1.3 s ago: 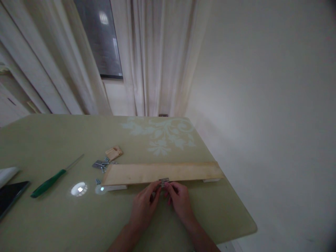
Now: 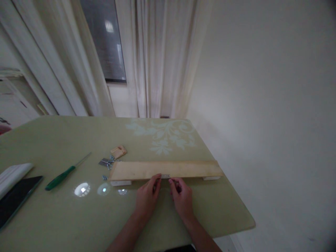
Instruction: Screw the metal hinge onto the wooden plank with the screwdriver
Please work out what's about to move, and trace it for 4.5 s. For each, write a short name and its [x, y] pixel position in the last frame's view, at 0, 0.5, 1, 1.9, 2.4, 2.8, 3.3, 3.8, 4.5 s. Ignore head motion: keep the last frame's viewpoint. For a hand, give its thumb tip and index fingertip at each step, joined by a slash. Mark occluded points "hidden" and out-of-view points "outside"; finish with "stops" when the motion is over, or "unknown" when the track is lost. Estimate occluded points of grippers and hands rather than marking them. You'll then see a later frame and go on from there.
green-handled screwdriver: [68, 172] [68, 172] [68, 172] [68, 172] [65, 173] [139, 173] [156, 146] [182, 139] [189, 138]
left hand: [158, 181]/[161, 176] [158, 182]/[161, 176] [156, 182]/[159, 175] [129, 172]/[129, 166] [57, 181]/[56, 189] [124, 190]/[128, 181] [102, 172]/[102, 170] [100, 180]/[102, 180] [115, 174]/[111, 170]
right hand: [170, 179]/[169, 182] [169, 180]/[168, 182] [170, 180]/[168, 182] [172, 181]/[170, 184] [172, 183]/[169, 186] [146, 198]/[134, 187] [147, 151]/[147, 144] [174, 136]/[176, 137] [180, 139]/[186, 141]

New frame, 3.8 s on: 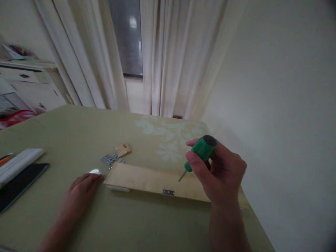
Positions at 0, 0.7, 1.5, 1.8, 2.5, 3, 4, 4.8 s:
green-handled screwdriver: [197, 155] [211, 159] [194, 158] [194, 161] [167, 163] [167, 167] [175, 173] [173, 180]
small metal screw: hidden [113, 176] [164, 192] [165, 193] [164, 190] hidden hidden hidden
left hand: [98, 179]/[102, 178] [110, 180]/[107, 173] [162, 190]/[164, 191] [163, 191]/[166, 194] [164, 190]/[163, 189] [165, 189]/[164, 190] [163, 190]/[164, 191] [163, 192]/[163, 194]
right hand: [186, 152]/[189, 152] [196, 161]/[205, 165] [177, 162]/[188, 162] [179, 165]/[187, 160] [161, 163]/[164, 154] [158, 169]/[165, 161] [170, 169]/[169, 167] [162, 182]/[158, 168]

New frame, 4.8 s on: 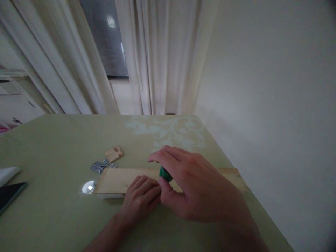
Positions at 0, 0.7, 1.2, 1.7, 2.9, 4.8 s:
green-handled screwdriver: [165, 174] [166, 171] [164, 169] [159, 163] [158, 168] hidden
right hand: [154, 179]/[148, 164] [157, 170]/[152, 162] [156, 165]/[152, 161] [146, 162]/[159, 159] [146, 168]/[155, 162] [142, 175]/[152, 172]

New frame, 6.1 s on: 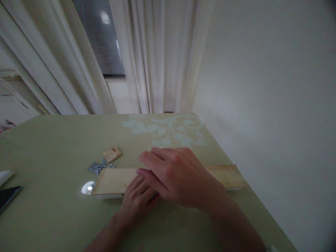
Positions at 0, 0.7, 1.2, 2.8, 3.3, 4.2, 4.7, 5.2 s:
green-handled screwdriver: hidden [154, 173] [156, 178] [153, 178] [151, 171] [154, 175] [150, 173] [149, 179]
right hand: [141, 174]/[142, 167] [142, 173]/[149, 168] [144, 182]/[143, 174] [139, 184]/[145, 175] [143, 177]/[143, 169] [147, 179]/[144, 171] [145, 178]/[147, 172] [140, 186]/[144, 176]

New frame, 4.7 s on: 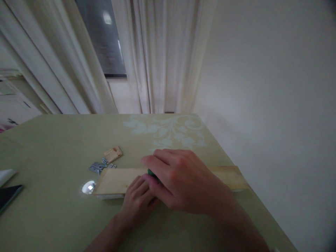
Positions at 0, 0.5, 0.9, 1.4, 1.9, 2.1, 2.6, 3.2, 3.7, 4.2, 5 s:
green-handled screwdriver: [152, 174] [151, 180] [156, 175] [158, 176] [158, 179] [158, 178] [158, 177] [162, 171] [166, 168] [162, 175] [164, 171]
left hand: [157, 188]/[157, 194] [157, 189]/[155, 194] [158, 188]/[157, 194] [156, 188]/[156, 195] [156, 188]/[157, 194] [158, 188]/[158, 195] [159, 188]/[160, 193] [162, 190]/[162, 190] [163, 191]/[162, 191] [159, 189]/[159, 195] [165, 190]/[161, 191]
right hand: [146, 179]/[148, 173] [141, 186]/[146, 177] [150, 179]/[147, 169] [151, 183]/[150, 172] [147, 184]/[152, 177] [147, 178]/[148, 175] [143, 178]/[152, 173] [145, 173]/[157, 166] [157, 168]/[159, 160] [157, 177]/[156, 173] [153, 171]/[165, 169]

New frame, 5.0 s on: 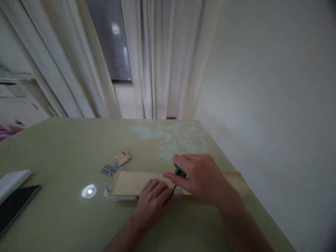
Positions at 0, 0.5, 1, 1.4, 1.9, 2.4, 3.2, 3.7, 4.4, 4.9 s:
green-handled screwdriver: [179, 175] [178, 178] [179, 185] [178, 182] [181, 177] [177, 183] [177, 189] [184, 182] [190, 225] [180, 232]
left hand: [175, 194]/[172, 195] [177, 194]/[172, 192] [175, 194]/[171, 192] [176, 195]/[172, 192] [175, 195]/[172, 193] [175, 194]/[172, 193] [175, 194]/[171, 194] [176, 194]/[171, 194] [103, 192]/[109, 181] [103, 199]/[109, 195]
right hand: [169, 175]/[179, 173] [175, 185]/[175, 171] [176, 184]/[182, 170] [175, 179]/[186, 168] [185, 185]/[182, 167] [186, 180]/[179, 175] [184, 184]/[186, 187] [188, 184]/[192, 178] [191, 237]/[190, 227] [181, 246]/[180, 234]

